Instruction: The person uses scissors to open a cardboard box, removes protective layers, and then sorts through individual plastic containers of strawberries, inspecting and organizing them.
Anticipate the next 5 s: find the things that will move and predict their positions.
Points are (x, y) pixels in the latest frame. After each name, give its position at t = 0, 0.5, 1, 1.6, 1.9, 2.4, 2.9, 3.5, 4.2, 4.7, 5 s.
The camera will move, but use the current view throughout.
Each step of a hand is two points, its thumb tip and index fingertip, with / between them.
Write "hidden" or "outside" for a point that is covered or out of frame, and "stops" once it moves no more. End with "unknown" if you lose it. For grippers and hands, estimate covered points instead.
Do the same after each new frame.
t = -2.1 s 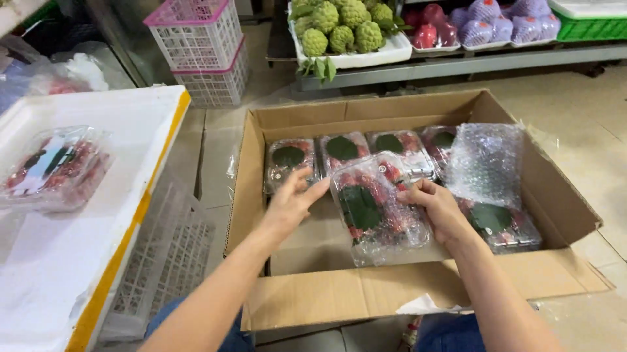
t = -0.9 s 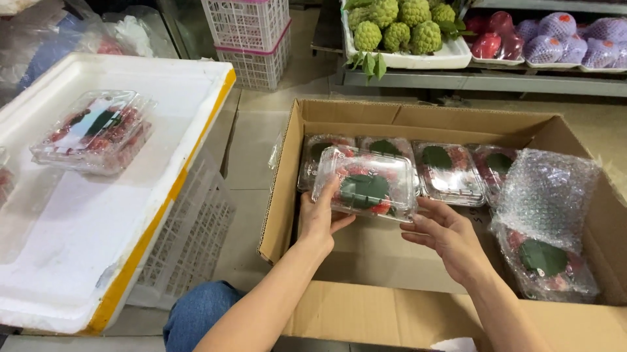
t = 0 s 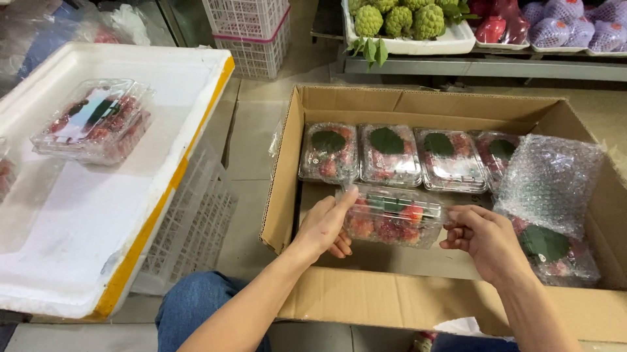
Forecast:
clear plastic strawberry container: (392, 216) (408, 173) (412, 171) (414, 184) (420, 184) (188, 103) (58, 82) (47, 90) stops
clear plastic strawberry container: (328, 153) (328, 153) (328, 153) (328, 153) (328, 153) (328, 153) (328, 153) (328, 153) (329, 178) (399, 188) (403, 194)
green leaf: (328, 141) (328, 141) (328, 141) (328, 141) (328, 141) (328, 141) (328, 141) (328, 141) (326, 165) (402, 183) (410, 192)
left hand: (356, 188)/(346, 201) (372, 208)/(362, 188) (365, 205)/(358, 185) (375, 231)/(352, 175) (376, 239)/(353, 173) (151, 143)/(129, 103) outside/(52, 116) (337, 176)/(334, 196) (324, 188)/(314, 197) (360, 210)/(345, 199) (376, 210)/(357, 196)
right hand: (453, 215)/(446, 214) (469, 210)/(467, 191) (473, 212)/(475, 189) (469, 208)/(475, 197) (470, 210)/(477, 200) (457, 193)/(453, 186) (444, 203)/(438, 198) (433, 211)/(425, 207) (437, 218)/(430, 215) (480, 192)/(466, 171) (473, 200)/(468, 186)

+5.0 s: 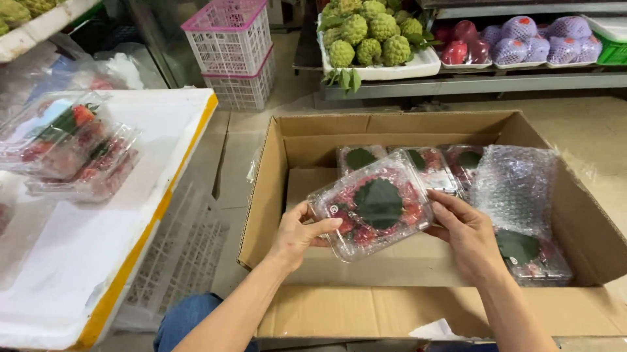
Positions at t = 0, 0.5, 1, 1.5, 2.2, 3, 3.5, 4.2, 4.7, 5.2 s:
clear plastic strawberry container: (372, 205) (362, 217) (365, 220) (365, 221) (334, 201) (351, 237) (352, 237) (352, 242) (356, 261) (356, 261)
clear plastic strawberry container: (429, 168) (429, 168) (429, 168) (429, 168) (429, 168) (429, 168) (418, 172) (423, 168) (351, 212) (359, 213)
green leaf: (415, 159) (415, 159) (415, 159) (415, 159) (415, 159) (415, 159) (408, 159) (424, 150) (341, 213) (349, 216)
green leaf: (377, 203) (372, 211) (379, 219) (361, 210) (334, 196) (350, 235) (346, 233) (350, 239) (349, 254) (349, 254)
left hand: (346, 222)/(330, 210) (343, 232)/(330, 230) (355, 250)/(337, 234) (363, 273)/(329, 202) (333, 222)/(339, 221) (320, 250)/(312, 235) (326, 246)/(309, 236) (330, 251)/(308, 239) (306, 223)/(306, 212) (320, 247)/(311, 230)
right hand: (437, 206)/(433, 194) (413, 211)/(412, 198) (410, 217)/(408, 200) (413, 212)/(414, 185) (348, 231)/(344, 220) (403, 225)/(404, 223) (419, 183)/(421, 192) (445, 179)/(443, 183) (391, 209)/(392, 214) (410, 256)/(416, 228)

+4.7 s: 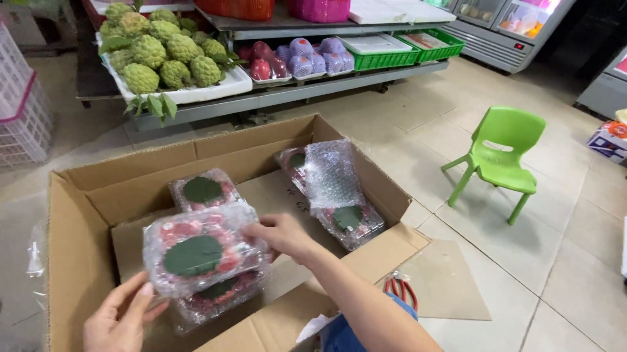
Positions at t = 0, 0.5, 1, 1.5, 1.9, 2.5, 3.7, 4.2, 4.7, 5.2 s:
green leaf: (193, 255) (203, 254) (203, 258) (202, 258) (213, 249) (206, 259) (216, 227) (236, 221) stops
small bubble wrap sheet: hidden hidden (218, 244) (218, 245) (219, 245) (215, 248) (312, 186) stops
left hand: (151, 288)/(148, 273) (179, 305)/(161, 292) (176, 300)/(162, 295) (179, 304)/(164, 299) (186, 301)/(178, 300) (182, 310)/(140, 294) (200, 233)/(202, 237) (245, 235)/(233, 226) (115, 275)/(120, 268) (129, 275)/(146, 278)
right hand: (243, 230)/(247, 233) (275, 265)/(273, 237) (271, 271)/(277, 253) (270, 267)/(277, 255) (270, 265)/(272, 260) (256, 254)/(254, 230) (332, 189)/(338, 179) (309, 195)/(308, 187) (257, 145)/(243, 164) (267, 230)/(262, 215)

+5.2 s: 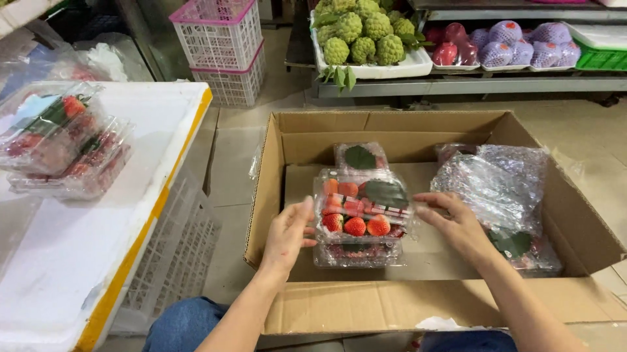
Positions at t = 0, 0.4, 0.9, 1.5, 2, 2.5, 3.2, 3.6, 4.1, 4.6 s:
clear plastic strawberry container: (358, 254) (358, 254) (358, 254) (358, 254) (358, 254) (358, 254) (358, 238) (361, 231) (359, 227) (361, 226)
clear plastic strawberry container: (362, 206) (365, 211) (365, 212) (365, 212) (58, 253) outside (45, 243) stops
green leaf: (385, 194) (388, 196) (389, 197) (390, 194) (91, 202) outside (11, 216) stops
green leaf: (353, 246) (353, 246) (353, 246) (353, 246) (353, 246) (353, 246) (353, 235) (353, 225) (353, 217) (353, 218)
small bubble wrap sheet: hidden hidden hidden hidden hidden hidden (359, 237) (362, 229) (360, 221) (361, 221)
left hand: (311, 199)/(314, 208) (322, 226)/(317, 216) (326, 240)/(323, 237) (319, 239)/(313, 235) outside/(6, 330) outside (323, 228)/(301, 217) (318, 252)/(313, 241) (326, 247)/(314, 238) (324, 246)/(314, 240)
right hand: (417, 212)/(415, 197) (420, 226)/(417, 206) (418, 242)/(418, 237) (422, 246)/(424, 246) (176, 228)/(169, 223) (339, 217)/(331, 208) (407, 243)/(412, 241) (413, 256)/(409, 242) (400, 248)/(407, 239) (400, 250)/(406, 243)

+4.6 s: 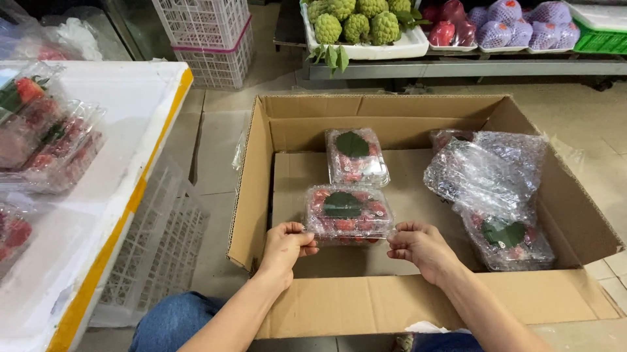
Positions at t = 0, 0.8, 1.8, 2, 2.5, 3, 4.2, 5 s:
green leaf: (342, 205) (335, 210) (336, 214) (367, 207) (375, 201) (419, 230) (368, 220) (362, 232)
small bubble wrap sheet: (350, 209) (347, 217) (339, 219) (345, 218) (345, 208) (395, 234) (522, 175) (522, 175)
left hand: (312, 235)/(301, 229) (305, 241)/(306, 235) (314, 229)/(304, 214) (313, 223)/(306, 211) (315, 209)/(312, 204) (362, 239)/(362, 233) (311, 219)/(303, 213) (311, 219)/(305, 213)
right hand: (389, 239)/(395, 232) (383, 207)/(400, 213) (345, 224)/(350, 219) (375, 215)/(380, 213) (378, 214)/(384, 214) (424, 244)/(420, 247) (386, 222)/(392, 204) (380, 238)/(383, 241)

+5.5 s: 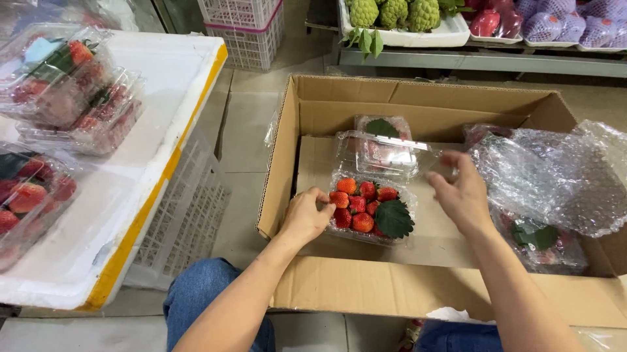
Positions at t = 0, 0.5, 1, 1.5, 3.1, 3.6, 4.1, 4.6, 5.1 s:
clear plastic strawberry container: (368, 207) (366, 207) (370, 208) (369, 208) outside outside outside outside hidden
clear plastic strawberry container: (385, 143) (385, 143) (385, 143) (385, 143) (385, 143) (389, 165) (383, 183) (368, 179) (367, 172)
green leaf: (393, 218) (392, 217) (393, 217) (392, 217) outside hidden hidden hidden hidden
green leaf: (381, 129) (381, 129) (381, 129) (381, 129) (381, 129) (383, 148) (372, 173) (358, 170) (358, 165)
left hand: (334, 207)/(327, 203) (317, 169)/(314, 185) (326, 225)/(326, 213) (325, 224)/(323, 220) unknown
right hand: (428, 174)/(442, 158) (409, 218)/(408, 216) (417, 242)/(408, 222) (408, 243)/(410, 241) (436, 182)/(437, 180) (413, 175)/(424, 171) (406, 227)/(413, 216) (403, 214)/(412, 202) (402, 205)/(410, 198)

